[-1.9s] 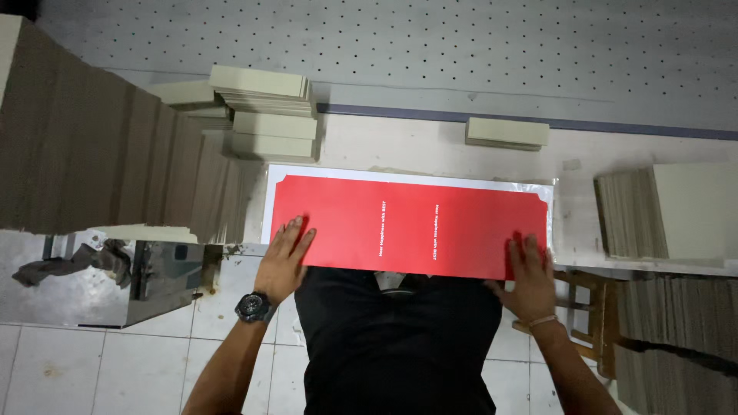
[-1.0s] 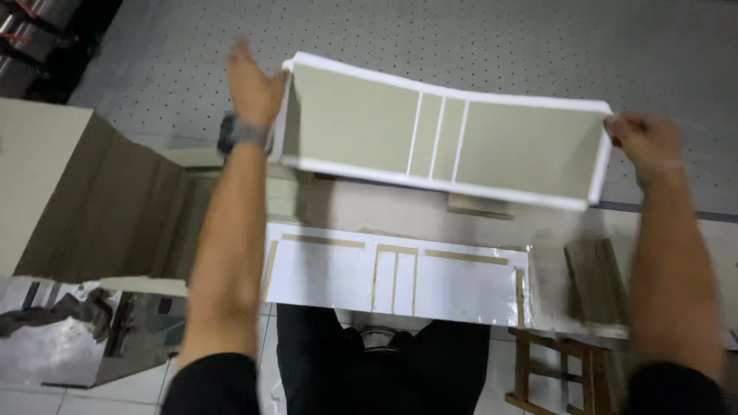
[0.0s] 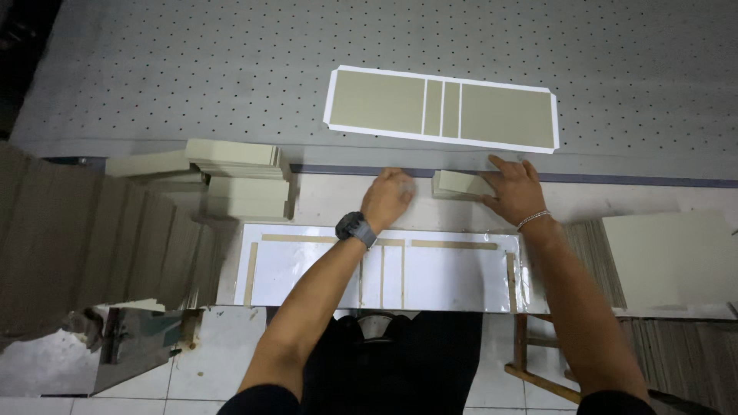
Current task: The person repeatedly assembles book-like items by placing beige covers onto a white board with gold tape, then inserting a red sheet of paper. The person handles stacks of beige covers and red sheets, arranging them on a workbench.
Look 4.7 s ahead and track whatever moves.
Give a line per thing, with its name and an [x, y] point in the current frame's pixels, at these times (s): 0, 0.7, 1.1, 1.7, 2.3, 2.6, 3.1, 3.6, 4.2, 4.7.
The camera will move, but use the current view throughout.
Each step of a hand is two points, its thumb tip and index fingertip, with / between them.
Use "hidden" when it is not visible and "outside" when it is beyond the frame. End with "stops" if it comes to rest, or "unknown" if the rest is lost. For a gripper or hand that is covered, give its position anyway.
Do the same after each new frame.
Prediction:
narrow beige spine strip: [461, 182] [431, 248] [371, 300] [374, 298] [375, 284] [374, 283] stops
narrow beige spine strip: [461, 186] [434, 251] [405, 303] [395, 298] [394, 284] stops
large beige cover board: [673, 261] [673, 261] [673, 261] [673, 261] [673, 261] [673, 261] [673, 261] [673, 261] [659, 261] [654, 287]
left hand: [411, 192]/[410, 181] [423, 245]/[420, 238] [366, 288]/[366, 296] [377, 308]/[363, 291] [375, 329]/[377, 281] [373, 328]/[377, 280] [453, 306]/[454, 260] [611, 233]/[593, 199] [612, 226]/[587, 217] [579, 224]/[575, 216]
right hand: [480, 199]/[481, 175] [439, 259]/[430, 261] [409, 303]/[412, 307] [396, 306]/[411, 305] [391, 289]/[394, 264] [392, 286]/[394, 263] [552, 304]/[584, 292] [640, 318]/[663, 280] [645, 313]/[661, 287] [669, 324]/[662, 314]

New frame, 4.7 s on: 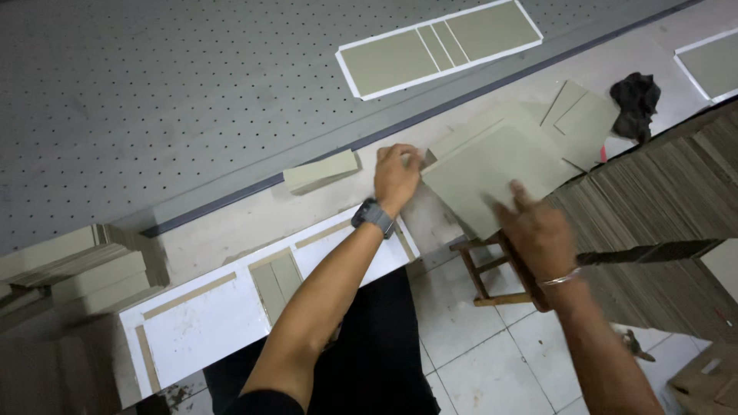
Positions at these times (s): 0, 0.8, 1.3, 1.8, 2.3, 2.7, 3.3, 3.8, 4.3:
large beige cover board: [492, 176] [556, 303] [431, 315] [204, 294] [210, 339] [214, 332] stops
large beige cover board: [490, 180] [556, 305] [432, 319] [360, 262] [350, 256] [341, 260] [341, 260] [351, 259] [342, 259]
left hand: [416, 157]/[413, 152] [494, 232]/[482, 215] [352, 149]/[365, 140] [156, 363]/[175, 335] [170, 402]/[189, 376] [179, 392]/[195, 367] [206, 367]/[203, 337] [236, 317]/[233, 292] [244, 294]/[247, 278]
right hand: [504, 205]/[493, 200] [589, 326]/[586, 327] [446, 354]/[431, 320] [356, 291]/[325, 285] [353, 296]/[325, 277] [254, 330]/[247, 292] [250, 321]/[244, 283] [332, 277]/[348, 248] [315, 272]/[308, 257]

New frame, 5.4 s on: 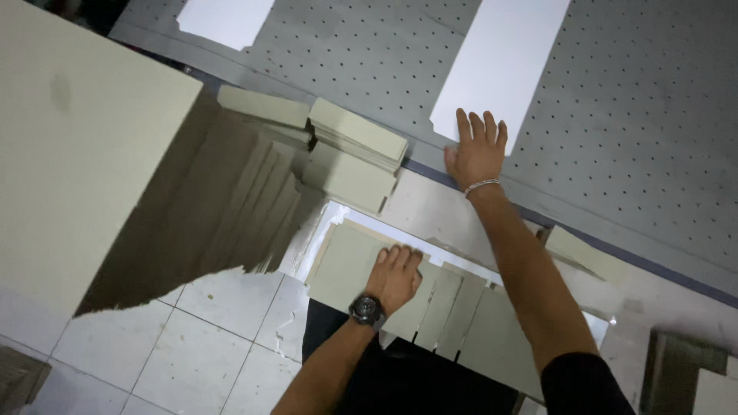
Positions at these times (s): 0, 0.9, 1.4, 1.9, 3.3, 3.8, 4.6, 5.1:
red cover sheet with white back: [504, 60] [548, 61] [586, 63] [583, 97] [662, 413] [518, 366] [458, 341] [456, 334]
left hand: [416, 269]/[421, 255] [415, 273]/[420, 256] [412, 276]/[422, 254] [412, 261]/[413, 245] [446, 215]/[472, 199] [366, 246]/[361, 227] [347, 237]/[325, 224] [348, 233]/[326, 223]
right hand: [449, 149]/[459, 112] [478, 133]/[483, 101] [547, 155]/[568, 113] [551, 170]/[541, 154] outside [710, 412]/outside [617, 380]/[630, 373] [614, 376]/[624, 369]

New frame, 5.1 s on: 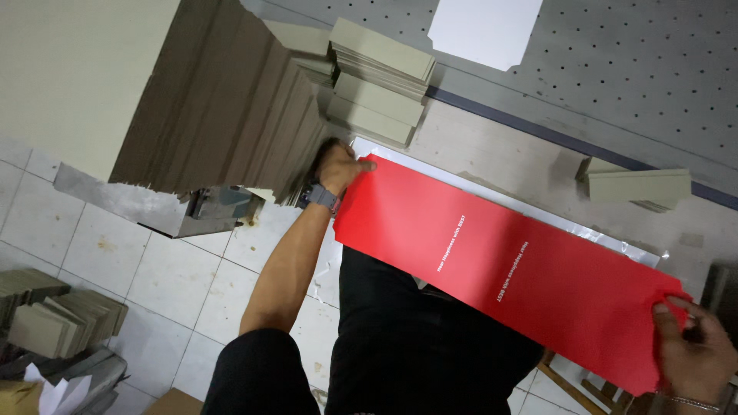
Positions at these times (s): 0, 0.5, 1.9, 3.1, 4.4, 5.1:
red cover sheet with white back: [487, 259] [479, 254] [480, 247] [483, 247] [483, 247] [554, 202]
left hand: [376, 168]/[354, 160] [375, 165]/[349, 172] [370, 164]/[347, 147] [424, 192]/[416, 158] [384, 270]/[394, 222] [383, 151]/[376, 132]
right hand: [660, 307]/[672, 299] [638, 303]/[645, 294] [602, 265]/[622, 256] [570, 264]/[612, 248] [527, 324]/[588, 289] [723, 304]/outside

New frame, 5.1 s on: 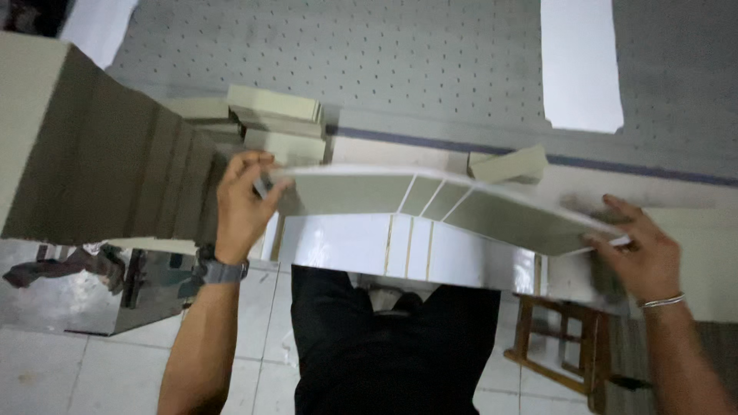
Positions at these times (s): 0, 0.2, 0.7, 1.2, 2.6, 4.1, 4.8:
narrow beige spine strip: [419, 196] [430, 140] [696, 130] stops
narrow beige spine strip: [445, 202] [459, 146] [727, 137] stops
large beige cover board: [340, 194] [342, 129] [652, 124] stops
large beige cover board: [525, 221] [553, 165] [706, 120] stops
red cover sheet with white back: [436, 190] [445, 143] [661, 117] stops
narrow beige spine strip: [509, 165] [509, 165] [509, 165] [501, 165] [417, 269] [401, 248] [399, 247]
narrow beige spine strip: hidden hidden hidden [497, 172] [429, 263] [419, 259] [419, 258]
left hand: [289, 182]/[279, 169] [282, 82]/[261, 48] [351, 64]/[340, 43] [438, 158]/[440, 142] [393, 271]/[396, 272] [399, 285]/[408, 241] [414, 302]/[410, 248]
right hand: [590, 239]/[602, 223] [627, 149]/[650, 136] [516, 172]/[519, 141] [502, 177]/[500, 156] [427, 260]/[435, 263] [419, 243]/[419, 223] [417, 225]/[445, 197]

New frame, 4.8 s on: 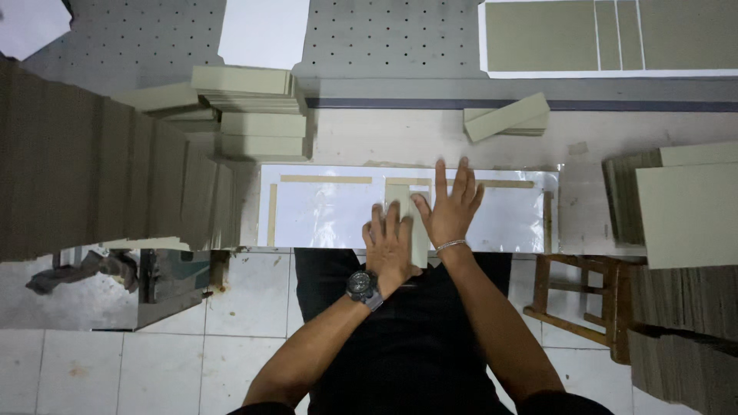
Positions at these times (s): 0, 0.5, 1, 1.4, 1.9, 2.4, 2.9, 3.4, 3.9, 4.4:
large beige cover board: [690, 217] [690, 217] [700, 215] outside [474, 211] [308, 223] [328, 219] stops
large beige cover board: hidden hidden [715, 225] outside [509, 210] [492, 231] [490, 224] [489, 230] stops
left hand: [417, 275]/[407, 220] [423, 241]/[427, 226] [531, 245]/[529, 211] [619, 234]/[611, 185] [444, 184]/[435, 172] [309, 257]/[305, 254] [331, 248]/[322, 249] [335, 249]/[330, 260] [335, 247]/[329, 249] [358, 212]/[353, 205]
right hand: [414, 195]/[439, 162] [420, 190]/[449, 157] [721, 252]/outside outside [539, 230]/[538, 249] [511, 258]/[513, 269] [492, 248]/[487, 263] [380, 240]/[390, 209] [373, 229]/[377, 199] [447, 225]/[456, 199]

